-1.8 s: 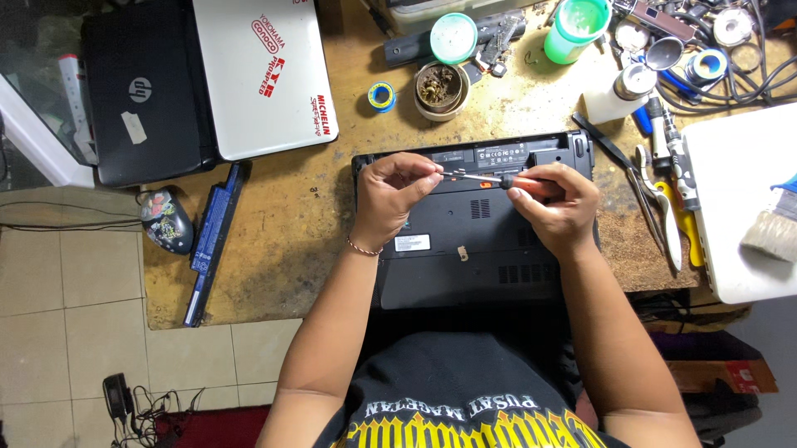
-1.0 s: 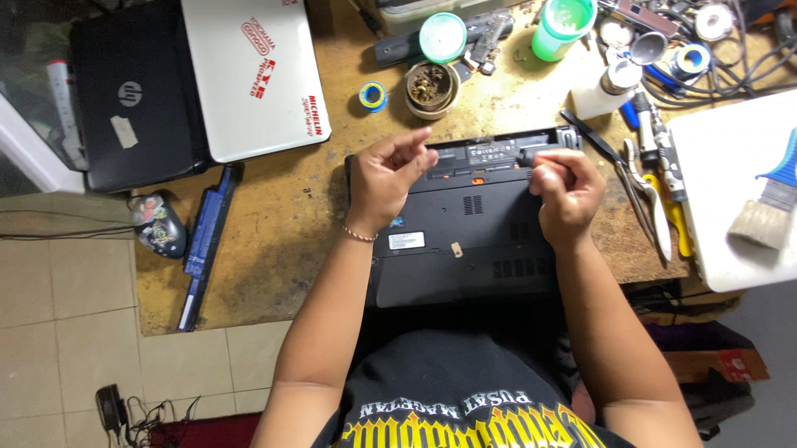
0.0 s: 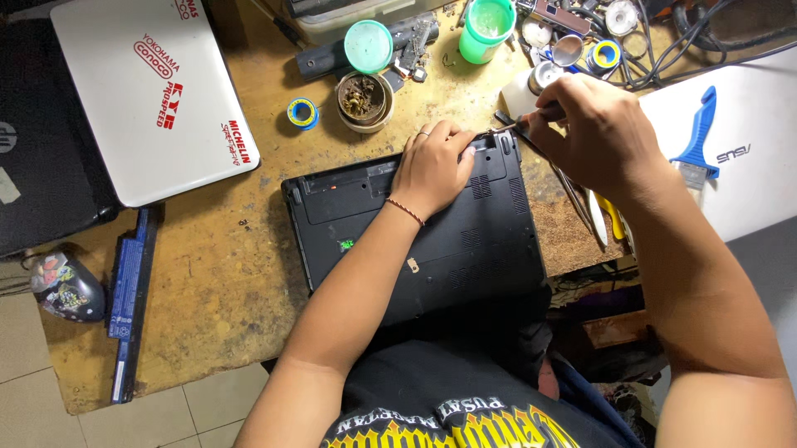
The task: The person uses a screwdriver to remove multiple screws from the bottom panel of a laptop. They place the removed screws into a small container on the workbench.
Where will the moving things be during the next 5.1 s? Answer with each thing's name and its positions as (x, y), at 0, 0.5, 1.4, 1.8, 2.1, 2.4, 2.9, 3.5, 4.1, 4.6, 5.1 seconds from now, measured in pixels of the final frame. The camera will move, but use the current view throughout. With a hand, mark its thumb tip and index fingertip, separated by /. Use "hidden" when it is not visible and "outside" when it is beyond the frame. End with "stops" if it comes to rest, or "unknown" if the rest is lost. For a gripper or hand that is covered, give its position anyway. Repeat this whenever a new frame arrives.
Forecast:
screwdriver with red and black handle: (533, 118) (526, 115) (512, 113) (511, 104) (508, 105) (510, 111) (508, 117) (507, 121) (502, 133) (507, 121) (445, 182)
left hand: (470, 152)/(472, 142) (470, 153)/(473, 140) (523, 119)/(508, 51) (523, 106)/(524, 37) (531, 112)/(533, 46) (544, 126)/(533, 29) (525, 124)/(520, 54) (519, 121)/(515, 77) (466, 145)/(474, 137) (467, 148)/(473, 117) (259, 208)/(265, 183)
right hand: (536, 115)/(549, 109) (528, 112)/(544, 105) (511, 120)/(516, 66) (499, 93)/(540, 76) (511, 94)/(562, 103) (510, 92)/(554, 89) (496, 98)/(561, 118) (503, 130)/(528, 91) (510, 116)/(524, 113) (507, 118)/(527, 114) (451, 182)/(459, 172)

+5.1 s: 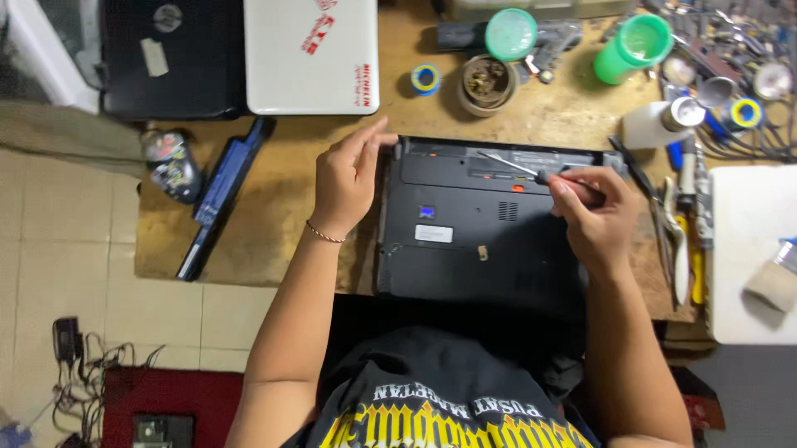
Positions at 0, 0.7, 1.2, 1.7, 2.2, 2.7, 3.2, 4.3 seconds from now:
screwdriver with red and black handle: (544, 178) (514, 194) (512, 193) (579, 197) (571, 203) (571, 205) (569, 204) (600, 170)
tiny screw: hidden hidden (332, 166) (506, 149) (519, 171) (519, 172) (516, 171) hidden
left hand: (373, 141)/(387, 121) (327, 167)/(334, 154) (328, 161)/(328, 162) (502, 155)/(495, 144) (513, 177)/(508, 167) (515, 180)/(514, 164) (512, 176)/(519, 167) (523, 200)/(523, 179)
right hand: (552, 180)/(562, 173) (521, 196)/(535, 194) (519, 195)/(533, 193) (586, 204)/(603, 203) (575, 206)/(592, 206) (574, 208)/(593, 207) (574, 205)/(591, 205) (613, 171)/(631, 171)

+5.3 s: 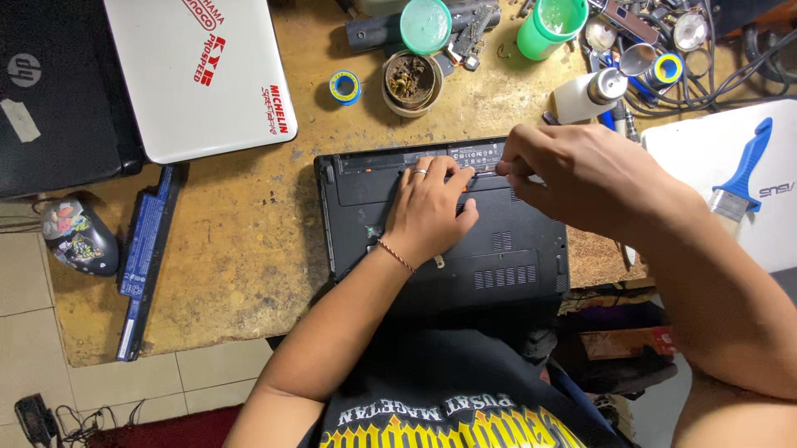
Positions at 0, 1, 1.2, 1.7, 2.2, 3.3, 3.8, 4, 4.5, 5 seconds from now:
screwdriver with red and black handle: (506, 169) (511, 169) (505, 166) (500, 161) (503, 167) (523, 163) (518, 200) (510, 207) (478, 231) (450, 232)
left hand: (470, 203)/(470, 177) (522, 174)/(529, 83) (542, 188)/(542, 70) (529, 173)/(533, 87) (445, 175)/(472, 148) (420, 178)/(428, 151) (255, 212)/(254, 197) (264, 209)/(266, 205) (246, 210)/(248, 213) (284, 216)/(295, 227)
right hand: (517, 173)/(522, 162) (526, 158)/(553, 126) (515, 160)/(544, 154) (500, 147)/(552, 147) (503, 165)/(522, 162) (522, 171)/(548, 161) (523, 209)/(539, 200) (517, 215)/(530, 204) (482, 241)/(489, 230) (456, 241)/(464, 226)

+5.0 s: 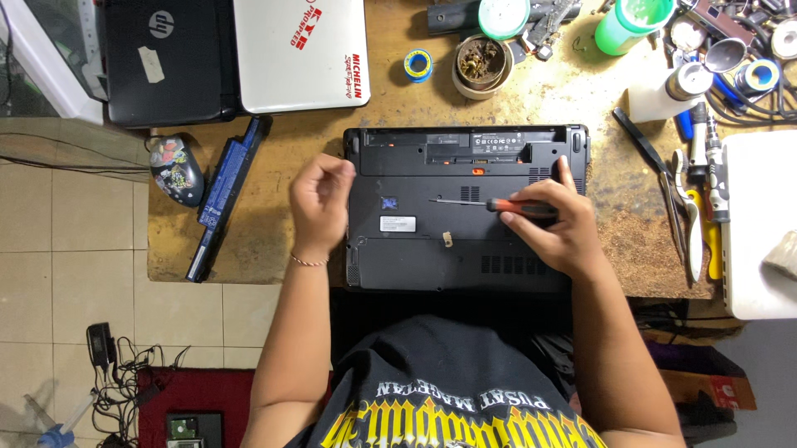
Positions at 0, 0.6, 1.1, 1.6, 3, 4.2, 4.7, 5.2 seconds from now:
screwdriver with red and black handle: (498, 205) (542, 209) (544, 211) (640, 176) (579, 128) (584, 124) (604, 125) (590, 130)
left hand: (346, 164)/(353, 178) (463, 198)/(465, 194) (465, 205)/(464, 198) (523, 185)/(528, 143) (600, 143)/(605, 57) (607, 154)/(616, 89) (608, 139)/(618, 37) (621, 149)/(630, 44)
right hand: (503, 215)/(513, 202) (549, 217)/(571, 206) (549, 218)/(567, 208) (636, 183)/(670, 168) (576, 129)/(587, 67) (595, 107)/(641, 114) (611, 122)/(624, 100) (594, 118)/(630, 128)

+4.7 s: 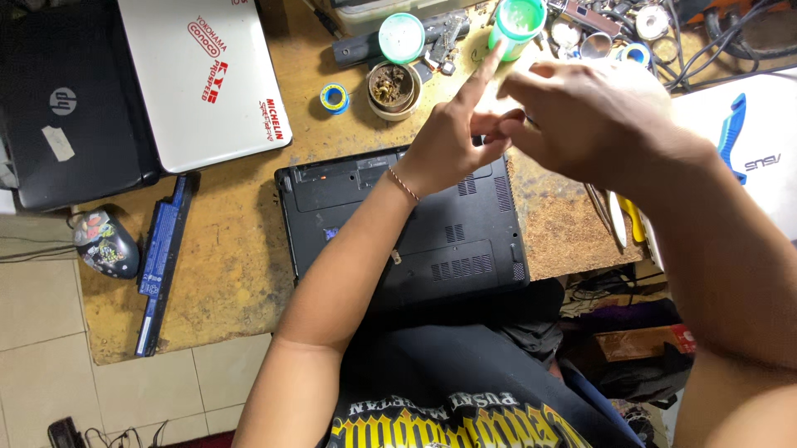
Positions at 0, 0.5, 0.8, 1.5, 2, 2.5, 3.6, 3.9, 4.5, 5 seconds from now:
screwdriver with red and black handle: (503, 127) (494, 133) (500, 122) (486, 134) (490, 146) (489, 140) (485, 148) (437, 182) (442, 179) (452, 192)
left hand: (513, 138)/(496, 48) (521, 146)/(507, 54) (500, 136)/(486, 47) (514, 148)/(506, 80) (477, 189)/(472, 134) (475, 190)/(472, 145) (264, 178)/(271, 175) (269, 207)/(273, 196) (264, 202)/(263, 200) (374, 190)/(369, 183)
right hand: (507, 124)/(515, 102) (493, 122)/(528, 125) (498, 130)/(513, 115) (487, 121)/(527, 120) (499, 151)/(514, 142) (501, 139)/(496, 114) (497, 156)/(503, 143) (449, 195)/(452, 175) (453, 185)/(453, 172) (474, 191)/(465, 189)

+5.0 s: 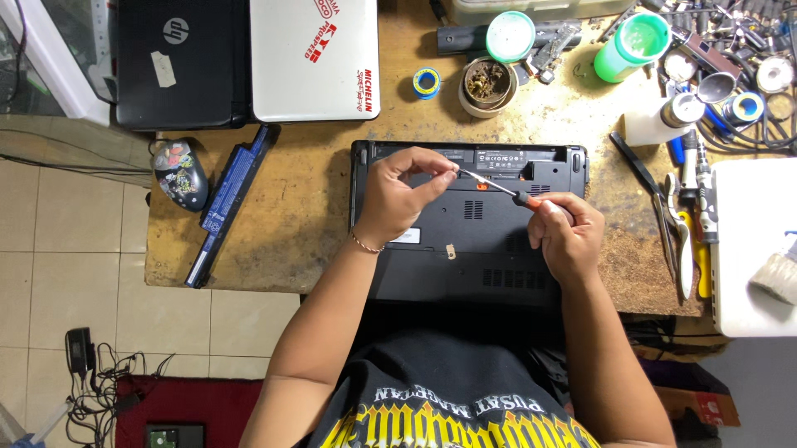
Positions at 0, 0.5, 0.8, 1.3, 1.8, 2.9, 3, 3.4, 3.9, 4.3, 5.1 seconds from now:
screwdriver with red and black handle: (522, 199) (521, 201) (525, 201) (522, 203) (518, 204) (687, 154) (672, 155) (643, 152) (638, 151) (637, 152) (633, 144)
left hand: (454, 179)/(451, 170) (461, 182)/(461, 174) (446, 158)/(450, 156) (457, 183)/(457, 170) (458, 189)/(456, 174) (559, 161)/(583, 117) (571, 162)/(581, 132) (576, 155)/(574, 158) (633, 173)/(639, 108) (655, 171)/(666, 100) (658, 161)/(689, 76)
right hand: (546, 204)/(536, 199) (545, 205)/(535, 203) (550, 205)/(539, 203) (544, 205)/(535, 203) (536, 208)/(532, 202) (692, 157)/(725, 146) (674, 160)/(704, 142) (648, 156)/(672, 143) (618, 148)/(674, 156) (654, 123)/(686, 153) (638, 117)/(696, 135)

